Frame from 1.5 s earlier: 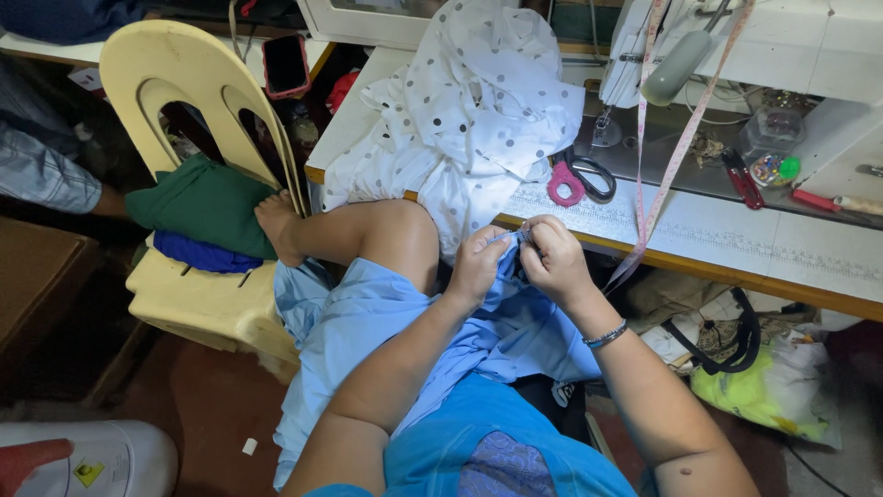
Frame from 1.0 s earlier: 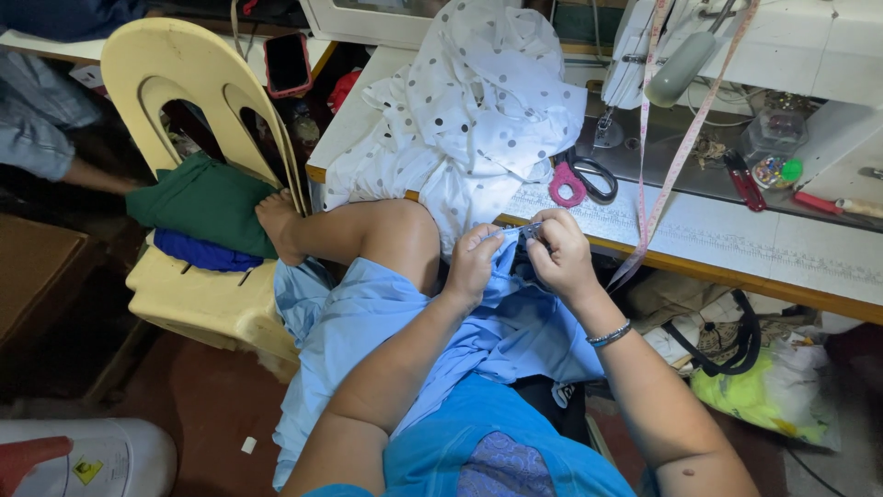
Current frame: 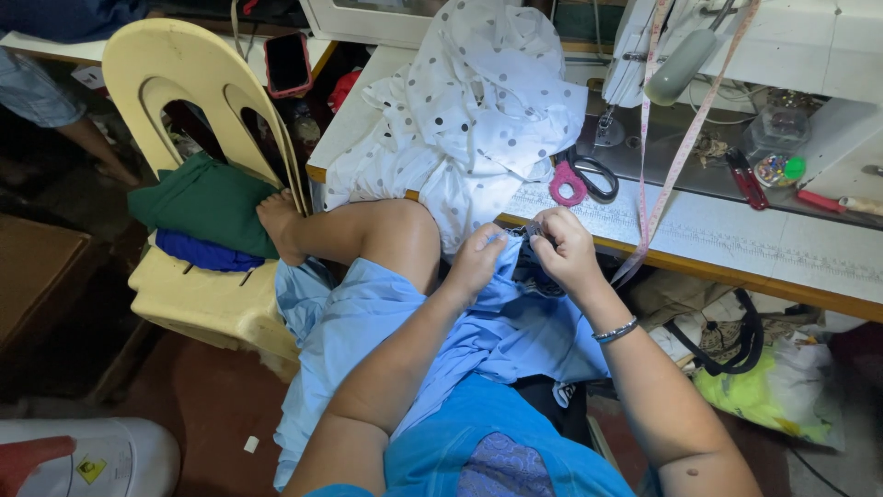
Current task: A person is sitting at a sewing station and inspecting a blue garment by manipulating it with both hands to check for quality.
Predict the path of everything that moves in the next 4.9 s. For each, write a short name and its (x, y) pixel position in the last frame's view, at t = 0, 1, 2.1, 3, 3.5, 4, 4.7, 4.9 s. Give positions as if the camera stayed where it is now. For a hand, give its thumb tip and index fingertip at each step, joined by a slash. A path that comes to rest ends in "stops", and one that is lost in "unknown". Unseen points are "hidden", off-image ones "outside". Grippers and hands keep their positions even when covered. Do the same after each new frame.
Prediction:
left hand: (505, 234)/(510, 241) (506, 234)/(513, 238) (503, 234)/(504, 237) (496, 233)/(502, 238) (519, 246)/(513, 248) (505, 233)/(507, 234) stops

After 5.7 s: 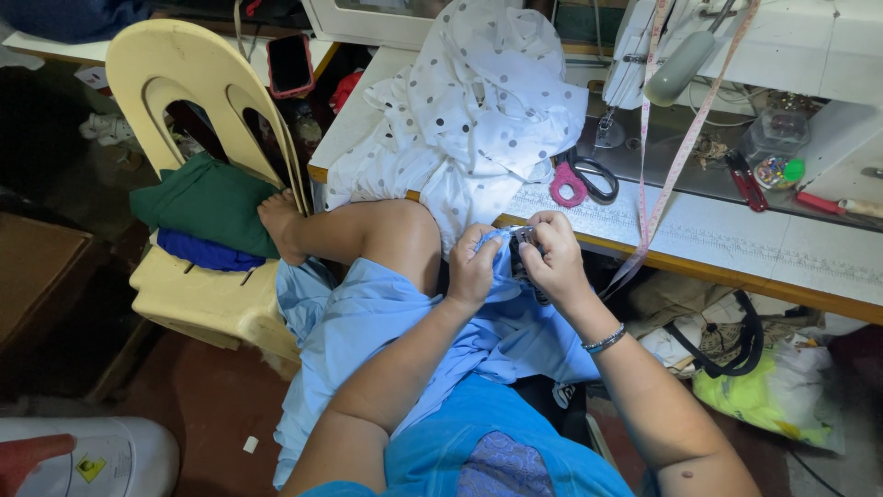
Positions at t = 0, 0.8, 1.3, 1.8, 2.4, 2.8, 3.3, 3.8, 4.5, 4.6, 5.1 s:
left hand: (497, 235)/(499, 237) (499, 237)/(502, 239) (507, 239)/(507, 244) (512, 239)/(513, 242) (506, 234)/(507, 239) (506, 236)/(506, 240) (501, 236)/(501, 242) (498, 234)/(499, 242) (497, 235)/(498, 240) (498, 235)/(498, 240) (522, 247)/(515, 248)
right hand: (524, 240)/(536, 249) (520, 241)/(532, 249) (528, 237)/(541, 245) (517, 245)/(511, 242) (523, 238)/(532, 249) (522, 238)/(532, 250) (521, 239)/(533, 249) (526, 237)/(539, 249) stops

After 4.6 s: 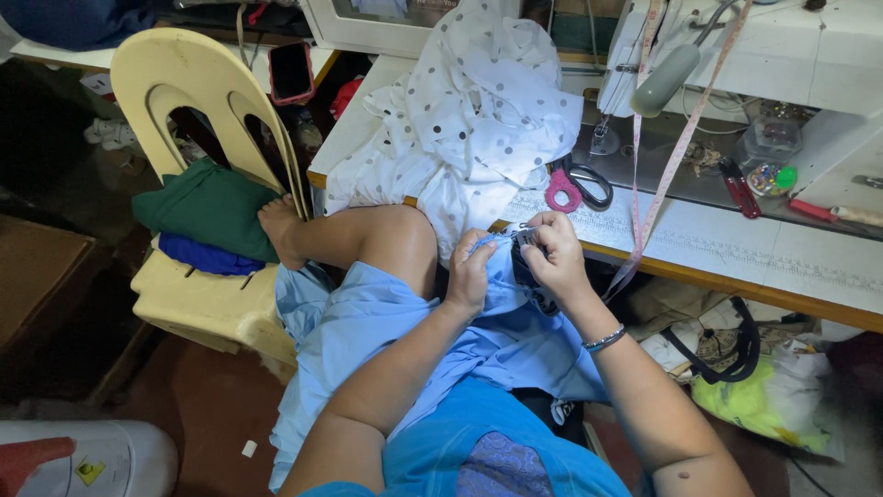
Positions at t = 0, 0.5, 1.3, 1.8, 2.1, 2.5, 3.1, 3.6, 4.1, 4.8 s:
left hand: (495, 241)/(495, 245) (519, 252)/(512, 253) (507, 243)/(509, 244) (506, 244)/(508, 244) (505, 246)/(508, 245) (504, 247)/(507, 246) (499, 244)/(504, 245) (499, 244)/(504, 246) (496, 243)/(501, 246) (508, 244)/(508, 252)

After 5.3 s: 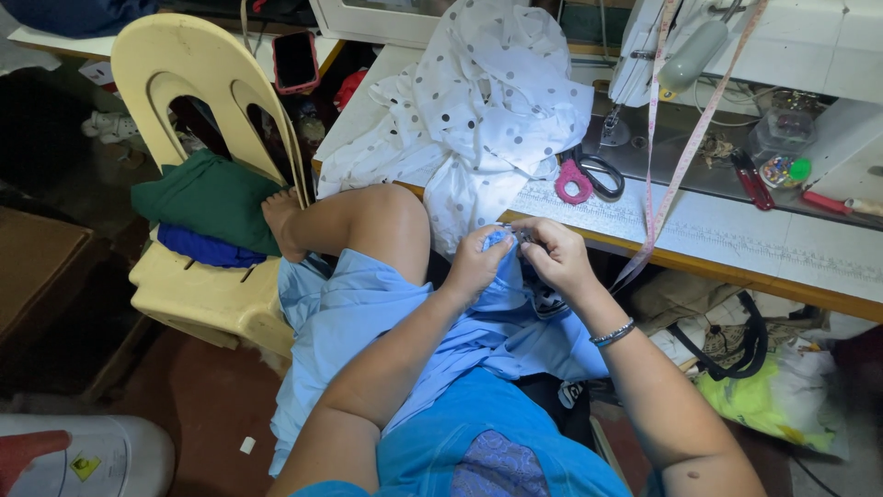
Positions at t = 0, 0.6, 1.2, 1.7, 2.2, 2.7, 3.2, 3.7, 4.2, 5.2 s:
left hand: (514, 236)/(516, 239) (507, 235)/(511, 238) (505, 234)/(510, 236) (504, 234)/(509, 237) (517, 243)/(517, 241) (511, 237)/(513, 235) (509, 233)/(512, 235) (504, 232)/(506, 235) (501, 230)/(506, 235) (496, 229)/(499, 234)
right hand: (519, 242)/(530, 251) (522, 239)/(533, 248) (525, 235)/(540, 245) (523, 241)/(536, 246) (534, 234)/(549, 241) (522, 242)/(522, 240) (525, 238)/(536, 247) stops

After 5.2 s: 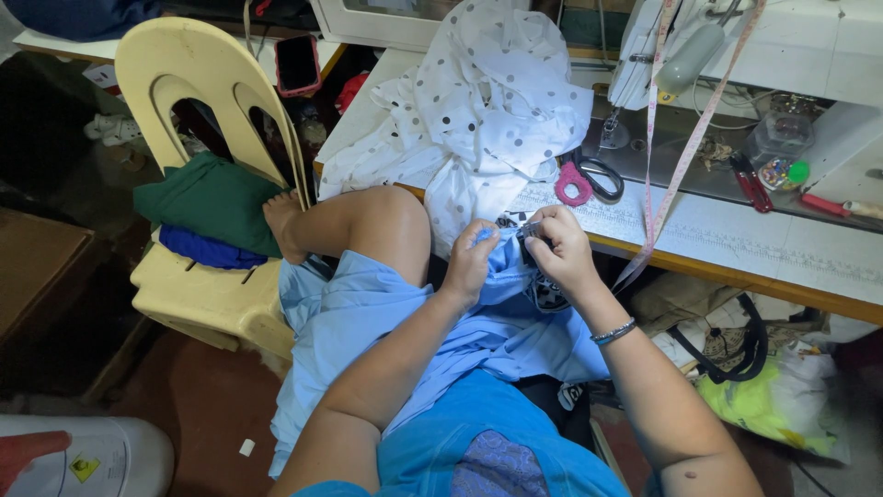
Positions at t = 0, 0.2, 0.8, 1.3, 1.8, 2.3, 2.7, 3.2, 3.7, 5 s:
light blue garment with patterned trim: (472, 331) (471, 332) (470, 331) (471, 332) (471, 332) (471, 333) (470, 333) (471, 334) (469, 334) (449, 331)
left hand: (496, 230)/(500, 235) (509, 239)/(511, 241) (506, 235)/(510, 237) (504, 234)/(507, 238) (502, 235)/(505, 239) (501, 235)/(504, 238) (500, 233)/(502, 237) (491, 231)/(493, 234) (521, 256)/(517, 252) (482, 232)/(483, 232)
right hand: (527, 236)/(538, 243) (532, 235)/(545, 243) (520, 247)/(519, 246) (525, 239)/(534, 248) (528, 238)/(539, 247) (522, 241)/(533, 249) (523, 239)/(537, 246) (526, 241)/(540, 247) (532, 239)/(544, 247) (507, 259)/(512, 265)

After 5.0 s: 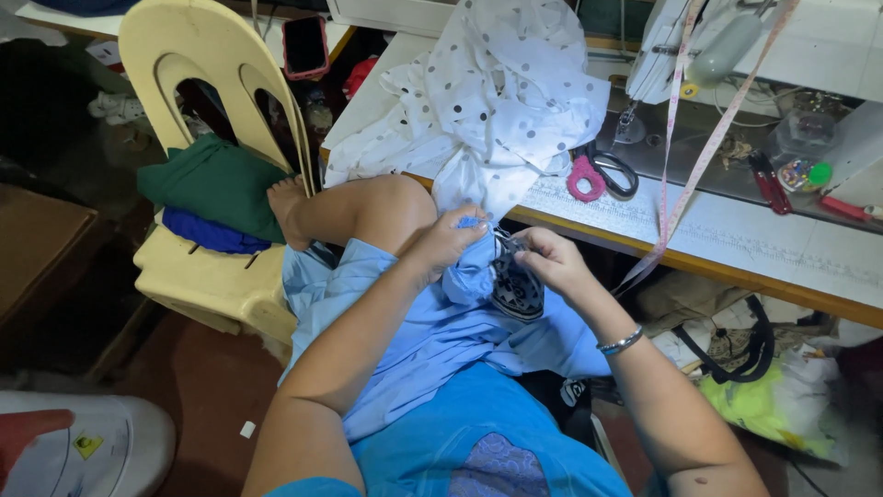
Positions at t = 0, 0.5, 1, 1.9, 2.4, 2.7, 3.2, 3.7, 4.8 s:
light blue garment with patterned trim: (453, 323) (437, 343) (438, 347) (437, 342) (440, 340) stops
left hand: (489, 223)/(491, 223) (497, 265)/(495, 265) (507, 282)/(504, 284) (505, 288)/(503, 292) (508, 291)/(497, 296) (511, 287)/(503, 291) (515, 294)/(504, 295) (519, 298)/(512, 297) (513, 302)/(508, 300)
right hand: (514, 252)/(519, 258) (515, 253)/(524, 258) (511, 303)/(522, 311) (531, 292)/(545, 305) (543, 292)/(553, 307) (539, 302)/(547, 320) (538, 301)/(546, 319) (536, 302)/(543, 314) (529, 301)/(533, 310)

